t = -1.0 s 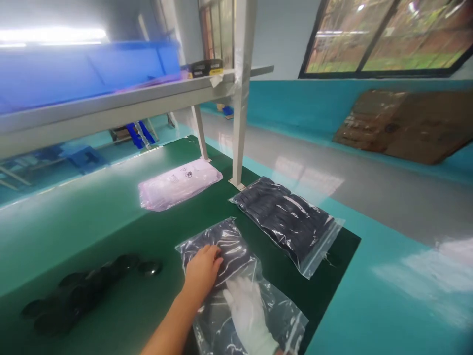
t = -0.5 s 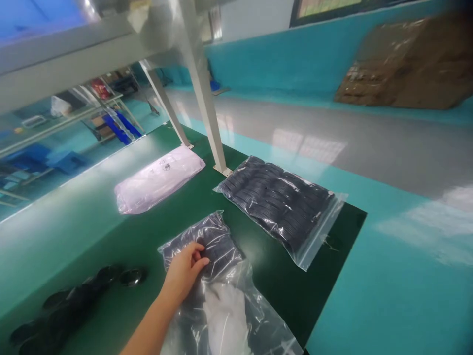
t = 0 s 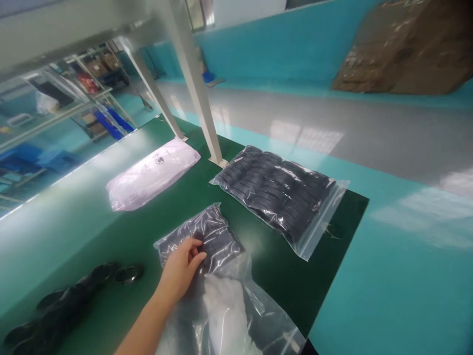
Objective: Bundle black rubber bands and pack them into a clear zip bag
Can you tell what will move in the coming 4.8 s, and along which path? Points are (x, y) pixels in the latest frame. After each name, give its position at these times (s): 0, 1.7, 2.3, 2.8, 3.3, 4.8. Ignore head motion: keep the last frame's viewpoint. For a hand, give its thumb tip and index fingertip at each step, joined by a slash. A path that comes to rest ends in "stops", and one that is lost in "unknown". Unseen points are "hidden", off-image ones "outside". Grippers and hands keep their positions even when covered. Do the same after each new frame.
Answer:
clear zip bag partly filled with black bands: (218, 291) (93, 334) (144, 277) (157, 259) (160, 266) (173, 256)
left hand: (201, 252)/(201, 245) (197, 273)/(205, 270) (160, 282)/(164, 293) (169, 266)/(170, 278) (167, 273)/(171, 279) (163, 277)/(167, 275)
right hand: (203, 298)/(209, 279) (172, 298)/(166, 284) (191, 299)/(182, 286) (195, 295)/(181, 282) (196, 298)/(181, 283) (216, 287)/(204, 272)

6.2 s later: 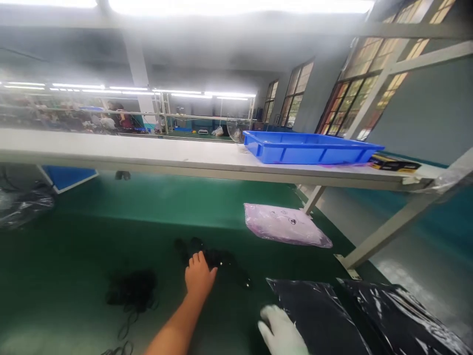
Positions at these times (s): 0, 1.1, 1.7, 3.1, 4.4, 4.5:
thick stack of black bands: hidden (240, 316) (230, 335) (225, 337) (219, 337) (220, 336)
left hand: (211, 266)/(203, 254) (210, 344)/(208, 306) outside/(224, 316) outside/(214, 316) (203, 334)/(199, 338) (207, 338)/(203, 341)

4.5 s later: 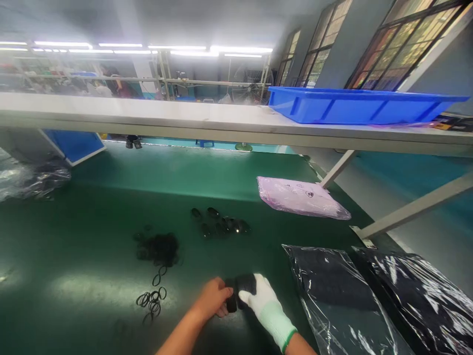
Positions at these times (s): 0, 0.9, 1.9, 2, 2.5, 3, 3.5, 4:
thick stack of black bands: (242, 290) (243, 289) (238, 291) (237, 290) (232, 291) (239, 290) (239, 293) (233, 292)
left hand: (231, 291)/(227, 293) (201, 240)/(207, 237) (227, 287)/(224, 295) (226, 288)/(224, 294) (225, 318)/(222, 277) (229, 316)/(227, 276) (227, 317)/(226, 277) (219, 311)/(225, 279)
right hand: (246, 293)/(250, 281) (244, 297)/(255, 277) (239, 296)/(253, 276) (237, 297)/(257, 274) unknown

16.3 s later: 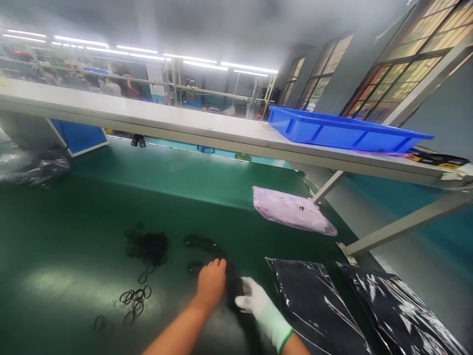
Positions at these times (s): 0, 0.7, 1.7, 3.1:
small stack of black bands: (236, 294) (241, 306) (235, 324) (235, 321)
left hand: (222, 276)/(224, 270) (232, 327)/(236, 315) (222, 308)/(233, 300) (225, 348)/(228, 302)
right hand: (239, 303)/(236, 281) (246, 315)/(237, 296) (236, 328)/(231, 313) (238, 316)/(238, 301)

